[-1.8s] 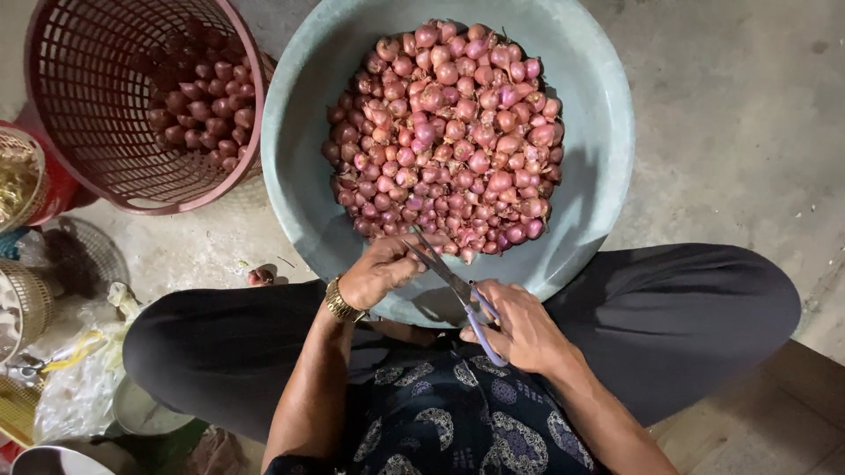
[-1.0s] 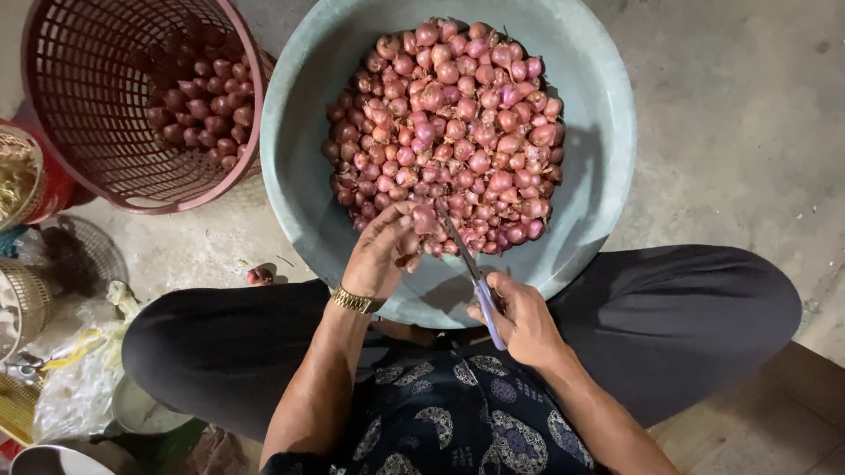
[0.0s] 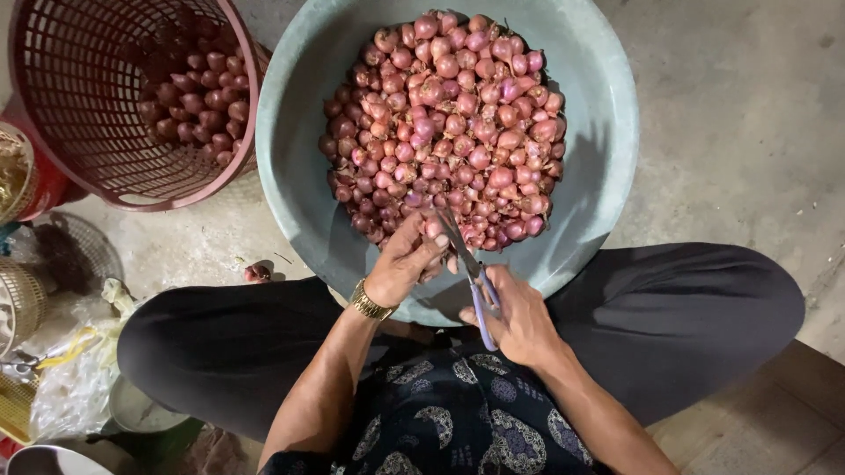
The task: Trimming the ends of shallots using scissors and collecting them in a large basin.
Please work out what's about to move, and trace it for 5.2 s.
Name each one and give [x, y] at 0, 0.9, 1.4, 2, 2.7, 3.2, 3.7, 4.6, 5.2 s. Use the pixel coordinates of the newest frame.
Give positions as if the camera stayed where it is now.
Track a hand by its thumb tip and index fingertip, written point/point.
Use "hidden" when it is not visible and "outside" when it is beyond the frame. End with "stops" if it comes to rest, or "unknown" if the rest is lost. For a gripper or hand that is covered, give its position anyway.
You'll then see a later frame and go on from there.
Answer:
scissors with lavender handles: [473, 270] [477, 264] [501, 250] hidden hidden [669, 210] [743, 280] [595, 319] [473, 284]
small shallot cluster: [257, 272] [257, 272] [257, 272] [257, 272] hidden hidden hidden [422, 251] [420, 249]
left hand: [444, 239]/[441, 236] [135, 132]/[194, 154] [417, 178]/[416, 153] [231, 302]/[235, 299] [287, 276]/[283, 268] [274, 354]/[272, 350] outside [399, 271]/[402, 244] [414, 259]/[415, 238]
right hand: [461, 315]/[484, 293] [473, 296]/[472, 290] [486, 286]/[485, 280] unknown

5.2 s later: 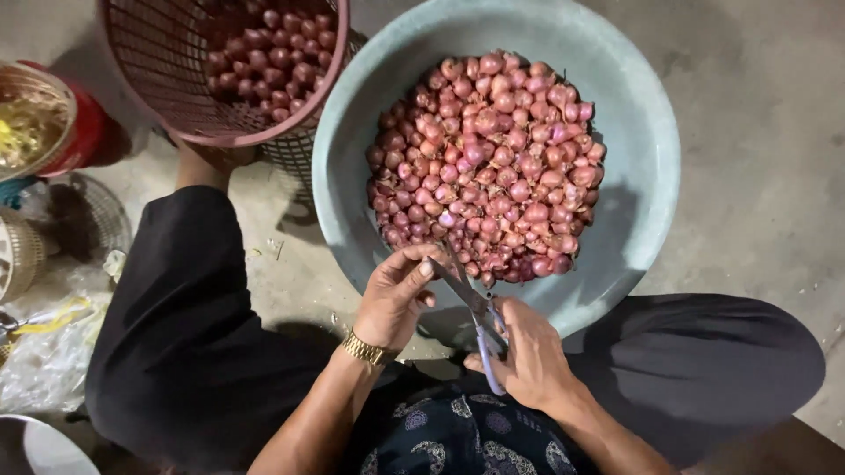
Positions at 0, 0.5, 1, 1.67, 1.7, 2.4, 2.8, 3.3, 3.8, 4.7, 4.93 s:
scissors with lavender handles: [477, 305] [481, 310] [484, 316] [479, 312] [479, 313] [477, 313] [483, 320] [508, 284] [508, 283] [478, 305] [485, 306]
small shallot cluster: [433, 261] [436, 271] [434, 274] [432, 270] [432, 272] [428, 266] [435, 261] [289, 106] hidden hidden hidden
pink shallot: hidden hidden hidden hidden hidden hidden hidden hidden hidden [445, 258] [456, 275]
left hand: [428, 269]/[432, 249] [438, 278]/[439, 258] [449, 286]/[440, 265] [433, 261]/[435, 248] [434, 262]/[438, 250] [432, 261]/[433, 269] [442, 264]/[437, 254] [321, 142]/[334, 138] [429, 221]/[434, 203] [440, 251]/[443, 239] [452, 275]/[449, 265]
right hand: [464, 359]/[491, 322] [473, 350]/[491, 341] [475, 358]/[493, 341] [463, 368]/[496, 326] [462, 367]/[496, 325] [467, 358]/[492, 337] [476, 347]/[491, 354] [495, 311]/[497, 325] [491, 311]/[492, 319] [464, 349]/[482, 326] [472, 338]/[482, 332]

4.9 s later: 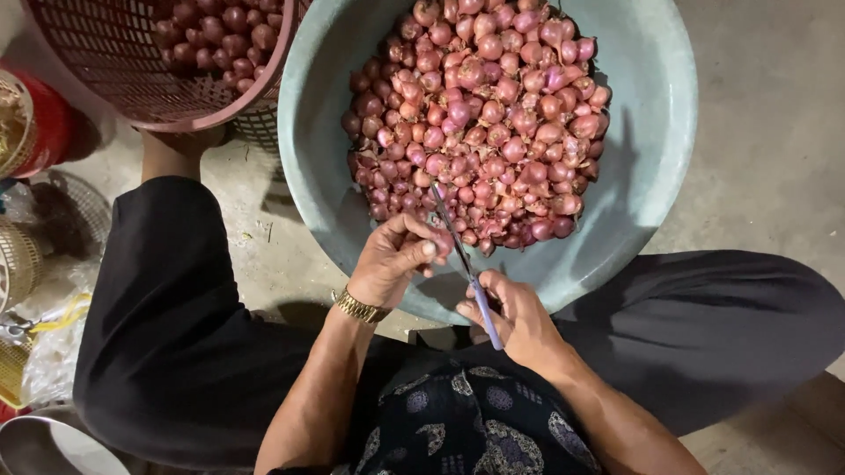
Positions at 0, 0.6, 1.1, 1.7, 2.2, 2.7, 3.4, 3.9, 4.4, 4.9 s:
scissors with lavender handles: [470, 270] [477, 270] [470, 274] [484, 263] [468, 262] [464, 272] [464, 275] [462, 272] [468, 277] [484, 261]
pink shallot: [437, 243] [413, 211] [432, 220] hidden hidden hidden hidden hidden hidden hidden
pink shallot: hidden hidden hidden hidden [377, 175] [423, 224] [426, 245] [416, 241] [425, 237] [416, 230]
left hand: [432, 244]/[429, 234] [401, 207]/[401, 196] [428, 222]/[422, 208] [401, 186]/[407, 182] [376, 188]/[384, 162] [421, 235]/[420, 206] [415, 238]/[424, 219] [406, 228]/[420, 219] [411, 231]/[423, 213] [411, 241]/[418, 197]
right hand: [460, 304]/[471, 297] [465, 314]/[473, 288] [458, 313]/[471, 291] [479, 286]/[479, 305] [466, 298]/[464, 299] [446, 322]/[483, 290] [454, 319]/[473, 293] [444, 321]/[485, 293] [458, 314]/[480, 308] [472, 300]/[483, 294]

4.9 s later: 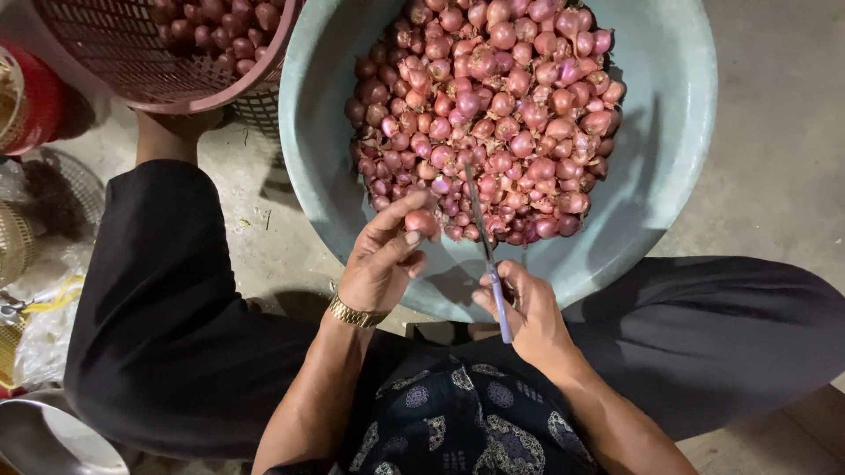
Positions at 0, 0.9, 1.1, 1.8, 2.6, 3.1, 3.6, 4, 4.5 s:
scissors with lavender handles: [488, 256] [501, 247] [498, 244] [471, 257] [469, 266] [466, 270] stops
purplish shallot: hidden hidden hidden [423, 227] [426, 231] [423, 227] [420, 235] [422, 240] [427, 247]
left hand: [415, 234]/[424, 189] [450, 180]/[447, 147] [430, 178]/[422, 143] [439, 242]/[434, 219] [437, 241]/[427, 244] [430, 237]/[429, 246] [416, 250]/[428, 224] [418, 252]/[430, 231] [427, 236]/[438, 227]
right hand: [475, 295]/[486, 289] [485, 277]/[489, 289] [483, 278]/[490, 290] [454, 301]/[494, 274] [463, 304]/[485, 293] [461, 309]/[480, 293] stops

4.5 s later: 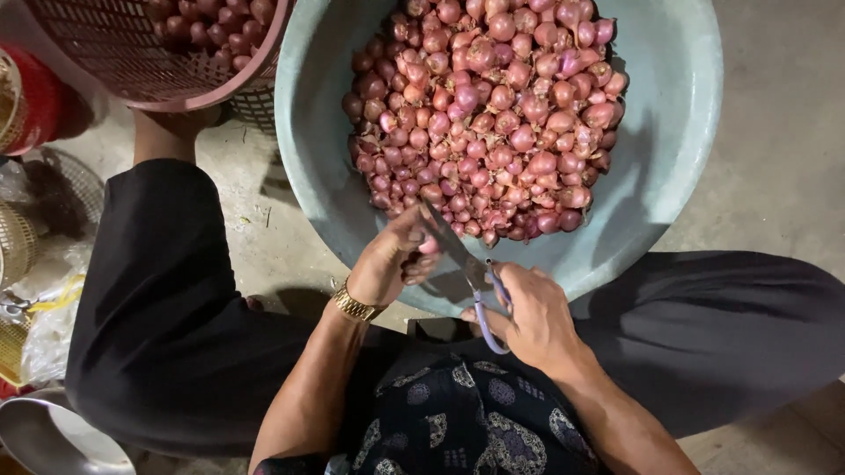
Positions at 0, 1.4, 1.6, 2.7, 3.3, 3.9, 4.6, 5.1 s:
scissors with lavender handles: [473, 270] [478, 259] [480, 270] [504, 235] [485, 251] [480, 257] [485, 255] [491, 248]
pink shallot: hidden hidden hidden hidden [431, 172] [442, 214] [424, 201] hidden
left hand: [426, 233]/[437, 223] [451, 247]/[445, 237] [451, 252]/[446, 232] [323, 97]/[301, 78] [446, 185]/[436, 154] [449, 228]/[445, 199] [407, 197]/[417, 182] [291, 123]/[316, 112]
right hand: [464, 313]/[491, 291] [465, 310]/[497, 286] [474, 304]/[486, 303] [492, 270]/[490, 276] [470, 290]/[488, 280] [469, 296]/[487, 288] [478, 292]/[481, 283] [484, 285]/[482, 279]

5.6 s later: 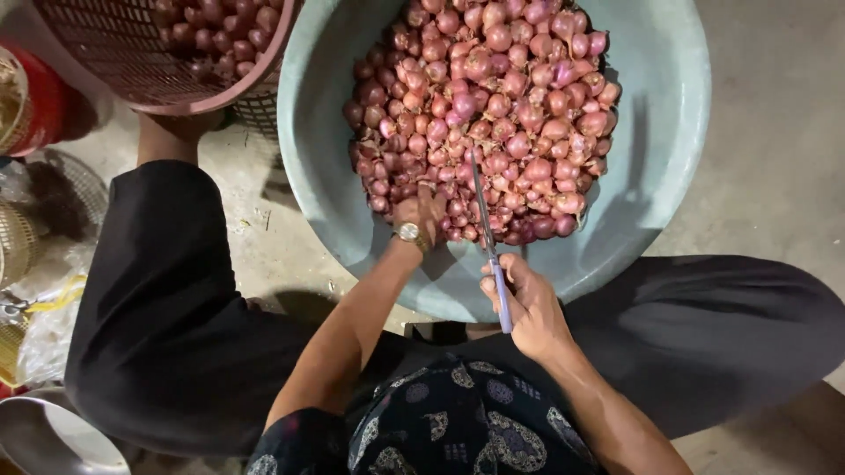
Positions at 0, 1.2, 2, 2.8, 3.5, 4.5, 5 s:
scissors with lavender handles: [490, 244] [472, 263] [474, 260] [506, 236] [491, 241] [473, 267] [474, 267]
pink shallot: hidden [432, 220] [425, 202] hidden hidden hidden hidden
left hand: [439, 194]/[433, 210] [441, 240]/[428, 205] [417, 207]/[417, 181] [409, 199]/[412, 196] [421, 221]/[406, 208] [422, 225]/[423, 201] [424, 228]/[416, 206]
right hand: [481, 280]/[483, 278] [463, 302]/[482, 297] [457, 306]/[486, 281] [497, 272]/[489, 267] [482, 275]/[480, 280] [469, 306]/[472, 285] [463, 316]/[480, 286]

